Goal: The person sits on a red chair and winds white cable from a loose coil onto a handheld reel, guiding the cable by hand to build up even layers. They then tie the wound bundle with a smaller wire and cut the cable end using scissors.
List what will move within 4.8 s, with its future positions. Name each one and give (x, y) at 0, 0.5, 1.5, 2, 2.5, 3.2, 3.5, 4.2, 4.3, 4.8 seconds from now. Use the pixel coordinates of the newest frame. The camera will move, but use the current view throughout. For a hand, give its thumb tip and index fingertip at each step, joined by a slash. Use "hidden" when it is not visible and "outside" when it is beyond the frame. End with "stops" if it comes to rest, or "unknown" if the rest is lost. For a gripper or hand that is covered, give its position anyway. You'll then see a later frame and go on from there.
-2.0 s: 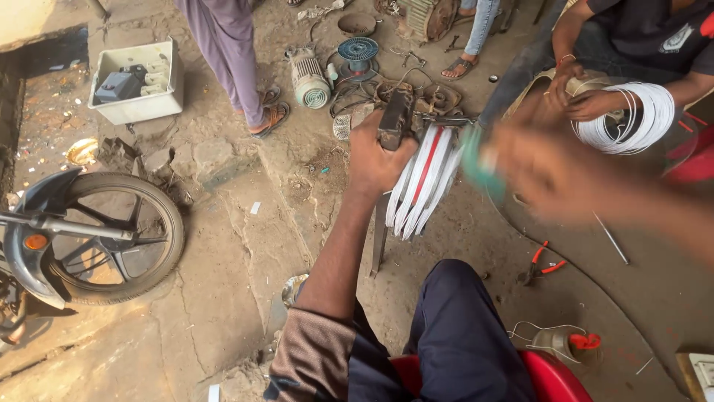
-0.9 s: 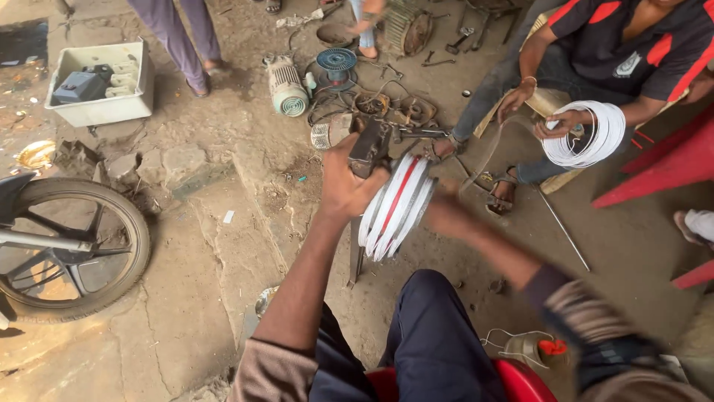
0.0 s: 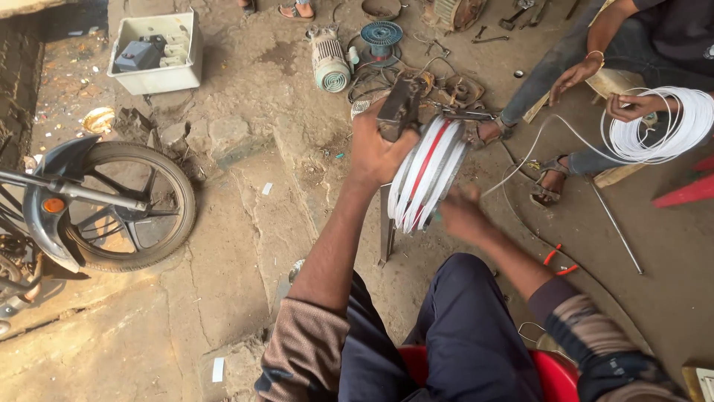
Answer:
winding reel on slotted metal bar: (424, 172) (421, 162) (421, 166) (425, 172) (419, 166) (413, 173) (419, 169) (406, 163) (412, 164) (428, 176)
green cloth: (445, 213) (477, 122) (503, 80) (516, 59) (405, 263) (408, 247) (432, 257) (406, 270) (419, 255) hidden
left hand: (413, 130)/(408, 121) (405, 119)/(398, 114) (407, 125)/(403, 113) (412, 130)/(408, 118) (401, 130)/(399, 119) (396, 133)/(393, 123) (399, 132)/(397, 120) (389, 123)/(388, 116) (395, 125)/(396, 114) (416, 139)/(414, 130)
right hand: (442, 209)/(425, 193) (484, 145)/(479, 147) (423, 221)/(422, 216) (517, 94)/(525, 89) (408, 260)/(410, 259) (412, 244)/(408, 241) (448, 234)/(449, 237) (412, 265)/(417, 267) (429, 256)/(434, 258) (440, 216)/(423, 202)

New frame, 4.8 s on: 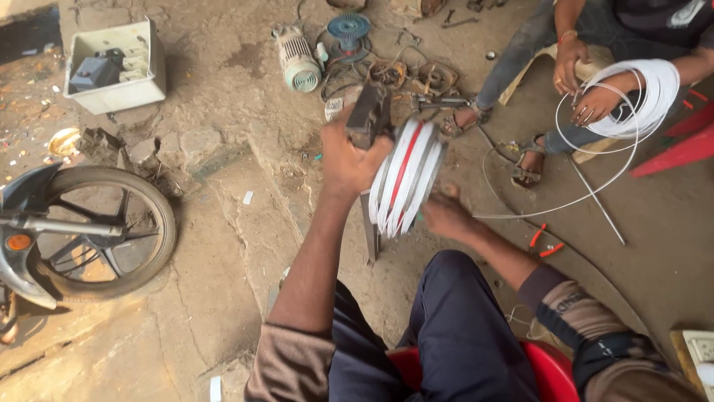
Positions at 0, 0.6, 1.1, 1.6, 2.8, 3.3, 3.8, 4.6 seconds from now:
winding reel on slotted metal bar: (403, 176) (401, 177) (400, 161) (398, 170) (408, 165) (410, 166) (412, 170) (416, 174)
green cloth: hidden hidden (405, 288) (414, 219) (408, 288) (432, 206) (459, 118) (475, 122)
white cable: (630, 98) (632, 102) (634, 105) (632, 102) (635, 102) (631, 99) (643, 110) (650, 108)
left hand: (386, 139)/(383, 130) (382, 138)/(380, 124) (379, 116)/(373, 111) (379, 127)/(376, 117) (390, 120)/(384, 114) (393, 124)/(384, 117) (397, 127)/(390, 120) (400, 131)/(394, 122)
right hand: (423, 211)/(405, 199) (454, 154)/(438, 133) (412, 272)/(415, 271) (414, 214)/(403, 206) (419, 274)/(426, 272) (419, 206)/(407, 193) (480, 140)/(470, 123) (483, 140)/(482, 130)

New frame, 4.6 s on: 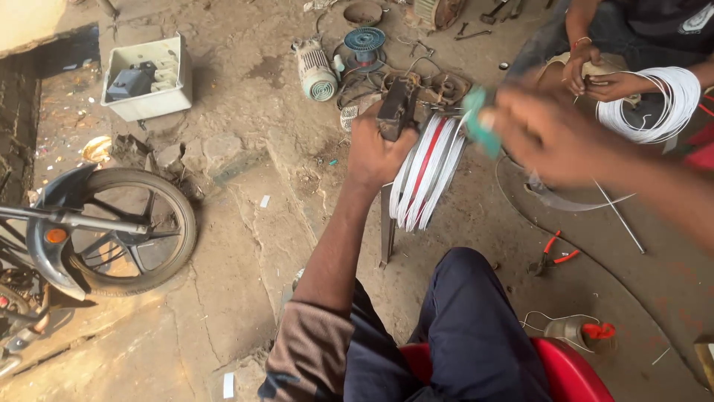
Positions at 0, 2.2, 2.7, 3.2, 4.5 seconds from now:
winding reel on slotted metal bar: (425, 171) (419, 185) (405, 157) (407, 183) (416, 155)
green cloth: (481, 121) hidden (409, 250) (455, 119) (379, 214)
white cable: (649, 104) (647, 100) (648, 102) (648, 95) (639, 91)
left hand: (410, 130)/(404, 122) (403, 146)/(397, 142) (384, 115)/(382, 111) (392, 142)/(388, 130) (440, 115)/(415, 93)
right hand: (488, 138)/(488, 128) (468, 172)/(449, 157) (412, 249)/(415, 252) (461, 128)/(459, 120) (381, 228)/(374, 214)

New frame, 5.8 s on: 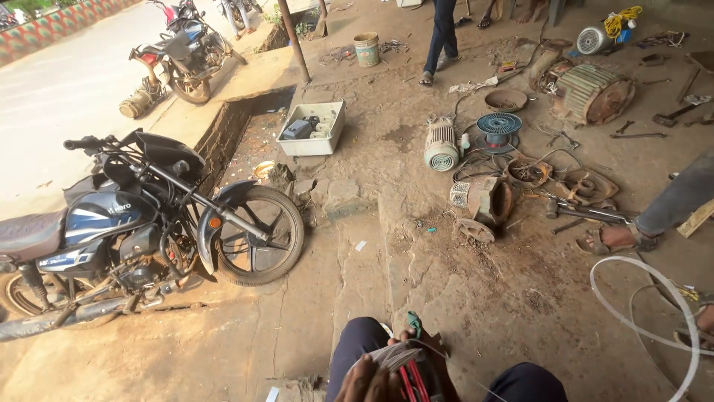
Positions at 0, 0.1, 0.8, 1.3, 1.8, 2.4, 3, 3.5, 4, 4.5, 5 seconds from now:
winding reel on slotted metal bar: (404, 376) (399, 376) (403, 370) (401, 388) (421, 377) (431, 368) (420, 378) (410, 383) (401, 385) (374, 370) (363, 374)
green cloth: (414, 325) (410, 325) (492, 333) (496, 373) (507, 367) (478, 342) (509, 336) (504, 340) (507, 397) outside outside
white cable: (647, 318) (628, 322) (689, 320) outside (668, 302) (659, 298) (687, 343) outside outside outside (689, 368)
left hand: (406, 374)/(400, 341) (386, 378)/(382, 352) (340, 398)/(352, 320) (348, 366)/(345, 338) (384, 351)/(386, 333) (393, 347)/(394, 334) (390, 351)/(399, 336) (401, 359)/(431, 342) (403, 362)/(422, 355) (371, 343)/(384, 340) (357, 341)/(368, 337)
right hand: (422, 314)/(404, 315) (421, 312)/(405, 316) (496, 323)/(480, 329) (505, 369)/(477, 363) (514, 360)/(487, 353) (474, 339)/(471, 346) (519, 321)/(510, 340) (509, 326)/(503, 343) (504, 379)/outside outside outside

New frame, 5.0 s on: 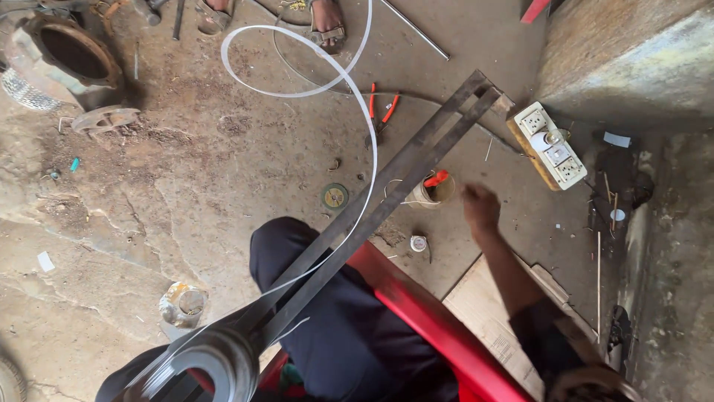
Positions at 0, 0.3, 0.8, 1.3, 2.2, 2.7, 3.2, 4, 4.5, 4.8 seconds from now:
winding reel on slotted metal bar: (195, 374) (185, 387) (192, 382) (202, 373) (214, 377) (198, 398) (214, 388) outside stops
white cable: (340, 76) (315, 81) (318, 77) (329, 73) (341, 65) (334, 89) (320, 105) (254, 142) stops
thin tie wire: hidden (424, 203) (439, 200) (450, 188) (471, 165) (357, 320) (344, 327) (343, 319) (361, 290) (383, 285)
left hand: (152, 371)/(155, 354) (134, 394)/(137, 375) (141, 389)/(142, 371) (145, 380)/(146, 360) (156, 384)/(154, 364) (178, 390)/(175, 357) (198, 384)/(190, 341) outside/(257, 401) outside outside
right hand: (452, 186)/(452, 180) (431, 205)/(435, 193) (457, 193)/(455, 191) (437, 248)/(435, 241) (520, 141)/(515, 140) (421, 384)/(387, 366) (349, 332)/(340, 323) (358, 325)/(355, 320) (378, 293)/(373, 288) (403, 322)/(389, 315)

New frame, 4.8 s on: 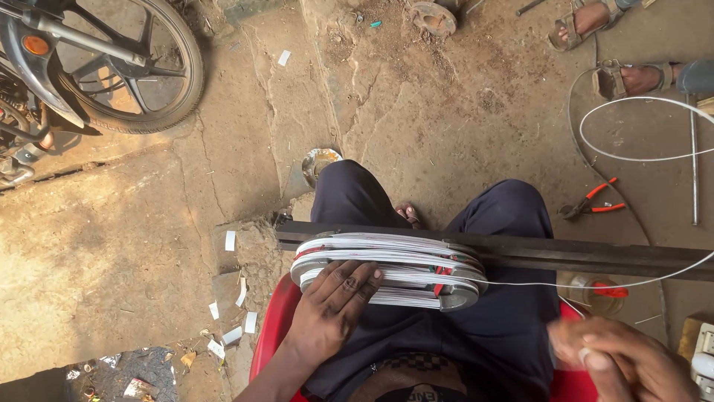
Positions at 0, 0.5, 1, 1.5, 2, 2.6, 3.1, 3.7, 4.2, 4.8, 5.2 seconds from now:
winding reel on slotted metal bar: (387, 270) (386, 267) (391, 264) (389, 264) (387, 258) (391, 257) (399, 265) (404, 273) (392, 267) (388, 259) (394, 254)
thin tie wire: (571, 307) (447, 268) (449, 268) (421, 262) (399, 257) (412, 268) (400, 269) (399, 268) (397, 286) (401, 260) (409, 228)
left hand: (357, 298)/(377, 270) (370, 296)/(386, 265) (374, 294)/(391, 264) (375, 292)/(390, 263) (377, 292)/(390, 259) (419, 281)/(412, 283) (389, 274)/(392, 264) (397, 251)/(399, 240) (395, 300)/(378, 300) (397, 279)/(397, 270) (393, 246)/(396, 238)
right hand: (574, 345)/(570, 329) (449, 272)/(448, 256) (460, 270)/(457, 251) (433, 268)/(430, 255) (411, 260)/(406, 252) (407, 259)/(406, 251) (410, 282)/(408, 269) (410, 293)/(405, 281) (408, 287)/(407, 279) (405, 254)/(400, 250) (413, 223)/(406, 218)

